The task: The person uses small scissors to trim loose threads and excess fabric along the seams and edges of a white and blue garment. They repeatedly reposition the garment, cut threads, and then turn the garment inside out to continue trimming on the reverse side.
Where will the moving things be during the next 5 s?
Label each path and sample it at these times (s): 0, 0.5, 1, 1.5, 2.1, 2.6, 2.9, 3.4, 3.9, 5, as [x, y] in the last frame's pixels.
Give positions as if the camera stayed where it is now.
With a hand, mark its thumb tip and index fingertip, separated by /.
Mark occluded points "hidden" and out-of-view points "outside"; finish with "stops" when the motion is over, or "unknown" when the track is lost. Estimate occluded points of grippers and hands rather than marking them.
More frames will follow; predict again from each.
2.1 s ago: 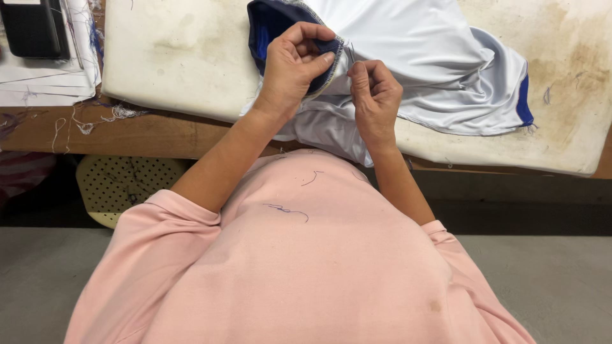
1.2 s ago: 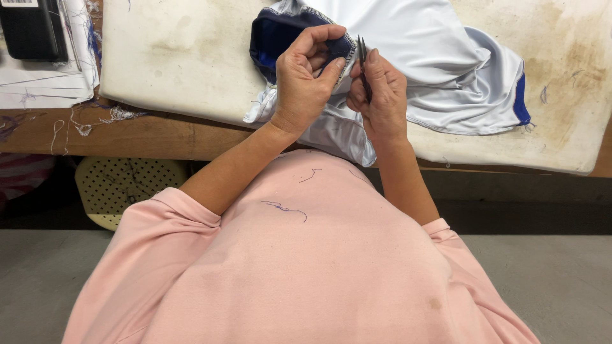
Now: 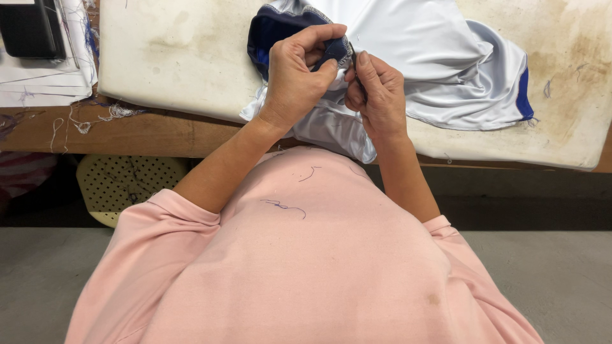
small black thread scissors: [357, 73] [360, 67] [370, 71] [371, 74] [372, 74] [373, 75] [367, 74] [370, 74] [364, 82] [366, 79]
left hand: [334, 58]/[343, 29] [333, 50]/[339, 38] [336, 53]/[344, 39] [341, 53]/[344, 33] [344, 65]/[348, 36] [343, 59]/[348, 40] [342, 59]/[347, 41] [345, 57]/[348, 35] [344, 60]/[350, 39] [348, 63]/[338, 29]
right hand: [367, 53]/[351, 81] [348, 62]/[357, 68] [355, 65]/[364, 73] [356, 67]/[368, 76] [359, 68]/[373, 76] [360, 69]/[369, 76] [355, 69]/[367, 76] [358, 69]/[371, 78] [381, 67]/[355, 93] [381, 66]/[360, 90]

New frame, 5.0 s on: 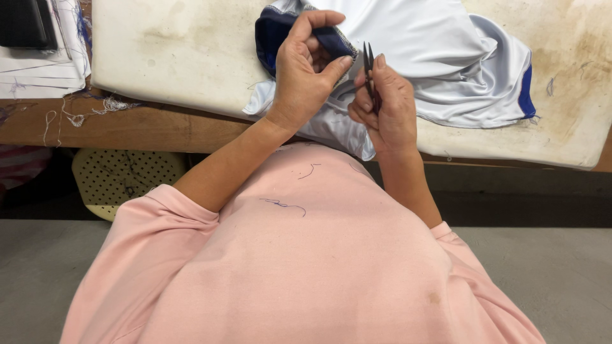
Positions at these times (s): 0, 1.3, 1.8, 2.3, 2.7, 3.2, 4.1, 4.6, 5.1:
white and blue jersey: [394, 63] [392, 58] [385, 57] [388, 58] [384, 62] [387, 64] [375, 16] [335, 38] [329, 46]
small black thread scissors: [370, 75] [403, 53] [372, 75] [365, 75] [385, 63] [349, 93] outside [366, 70] [354, 55]
left hand: [351, 58]/[342, 22] [340, 93]/[323, 19] [331, 91]/[324, 21] [330, 94]/[332, 24] [327, 106]/[341, 53] [276, 82]/[296, 72] outside [294, 98]/[309, 55] [307, 85]/[313, 63]
right hand: [386, 61]/[363, 85] [384, 41]/[386, 44] [357, 69]/[369, 72] [350, 67]/[359, 74] [365, 69]/[370, 62] [336, 101]/[343, 87] outside [352, 72]/[350, 66] [333, 68]/[335, 67]

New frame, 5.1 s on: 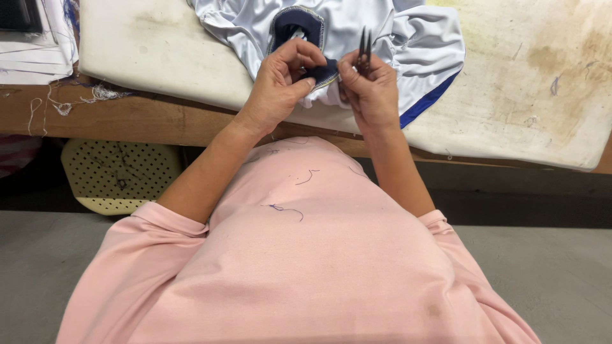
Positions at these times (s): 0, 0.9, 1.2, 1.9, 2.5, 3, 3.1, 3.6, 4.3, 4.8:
small black thread scissors: [364, 54] [391, 39] [367, 84] [367, 76] [397, 74] [377, 82] [391, 78] [380, 80] [377, 65] [393, 37]
left hand: [315, 83]/[322, 61] [338, 80]/[347, 67] [340, 88]/[351, 73] [336, 85]/[357, 49] [348, 82]/[353, 70] [351, 84]/[355, 75] [350, 81]/[355, 73] [352, 66]/[357, 57] [344, 61]/[355, 52] [344, 86]/[343, 57]
right hand: [342, 66]/[344, 66] [384, 45]/[381, 39] [361, 84]/[363, 89] [350, 85]/[352, 71] [379, 66]/[378, 68] [365, 82]/[371, 89] [370, 73]/[373, 79] [366, 73]/[377, 76] [363, 68]/[371, 55] [377, 45]/[377, 54]

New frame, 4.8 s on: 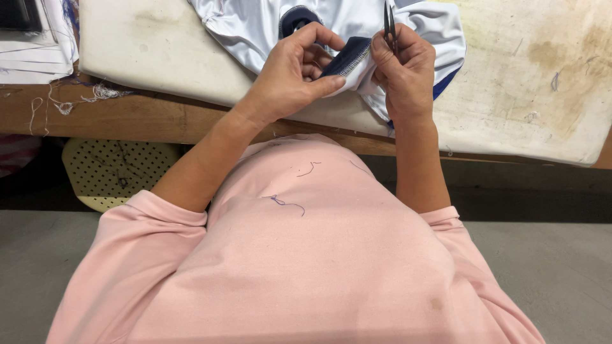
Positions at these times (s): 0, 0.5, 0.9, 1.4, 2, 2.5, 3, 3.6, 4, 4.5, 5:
white and blue jersey: [341, 40] [343, 36] [342, 29] [347, 25] [349, 28] [348, 30] [346, 32] [347, 31] [345, 33] [349, 30] [350, 31]
small black thread scissors: [390, 31] [410, 36] [440, 20] [388, 79] [383, 83] [385, 82] [382, 81] [379, 58] [415, 50] [383, 77] [407, 82]
left hand: [341, 81]/[341, 51] [281, 7]/[295, 10] [349, 66]/[356, 52] [351, 56]/[355, 42] [353, 68]/[366, 35] [357, 71]/[358, 32] [361, 72]/[361, 33] [356, 75]/[361, 38] [346, 76]/[348, 66] [348, 78]/[352, 64] [348, 79]/[357, 65]
right hand: [375, 39]/[375, 49] [395, 43]/[390, 48] [427, 29]/[417, 39] [376, 69]/[387, 80] [372, 68]/[375, 82] [374, 72]/[383, 81] [370, 72]/[382, 83] [389, 58]/[379, 63] [403, 59]/[394, 61] [358, 68]/[369, 66] [374, 74]/[383, 71]

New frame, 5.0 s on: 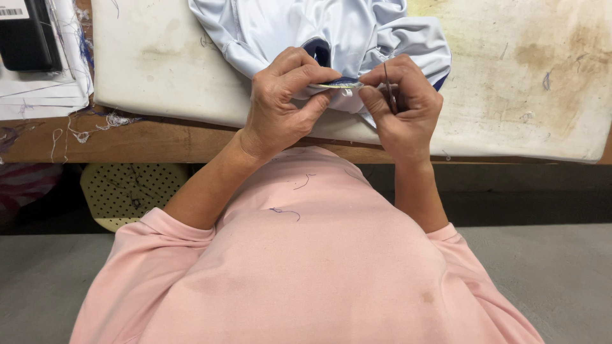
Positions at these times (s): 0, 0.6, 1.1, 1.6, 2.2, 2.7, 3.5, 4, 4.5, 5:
small black thread scissors: [390, 90] [374, 74] [387, 70] [379, 71] [372, 74] [382, 79] [371, 80] [371, 98] [383, 86] [416, 100]
left hand: [334, 91]/[339, 78] [338, 93]/[341, 89] [346, 84]/[346, 80] [348, 84]/[353, 79] [349, 93]/[352, 87] [342, 79]/[337, 79] [339, 96]/[339, 56] [335, 86]/[330, 51] [334, 98]/[332, 56] [302, 101]/[314, 95]
right hand: [359, 85]/[367, 82] [354, 76]/[357, 78] [366, 69]/[370, 78] [363, 73]/[371, 79] [364, 74]/[369, 76] [364, 76]/[373, 70] [356, 89]/[358, 69] [358, 95]/[369, 92] [369, 101]/[377, 79] [387, 95]/[403, 100]

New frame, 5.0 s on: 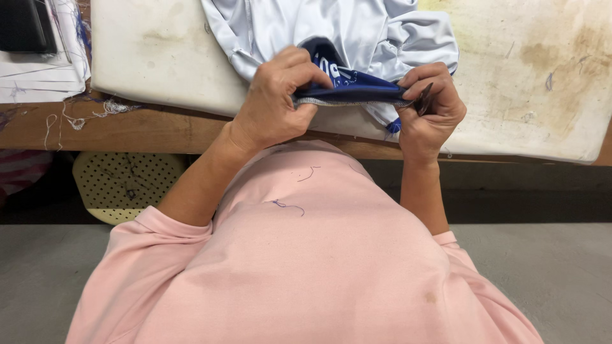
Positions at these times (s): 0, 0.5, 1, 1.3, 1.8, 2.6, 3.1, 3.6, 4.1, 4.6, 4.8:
white and blue jersey: [339, 52] [342, 49] [342, 50] [341, 51] [341, 55] [337, 50] [336, 50] [333, 71] [356, 74] [353, 76] [351, 70]
small black thread scissors: [423, 99] [397, 93] [382, 104] [381, 105] [406, 102] [419, 93] [436, 115] [446, 145] [370, 85] [377, 51] [350, 88]
left hand: [308, 95]/[321, 89] [344, 94]/[351, 96] [349, 95]/[357, 93] [351, 97]/[357, 92] [322, 108]/[324, 110] [190, 26]/[188, 14] [187, 15]/outside [205, 101]/[192, 89] [303, 70]/[296, 63] [312, 87]/[314, 77] [311, 86]/[315, 73]
right hand: [394, 92]/[410, 99] [385, 91]/[395, 78] [365, 101]/[379, 99] [368, 99]/[378, 102] [384, 102]/[390, 107] [409, 91]/[427, 82] [431, 116]/[438, 117] [432, 147]/[448, 147] [339, 84]/[344, 70] [359, 61]/[348, 54] [348, 84]/[347, 86]

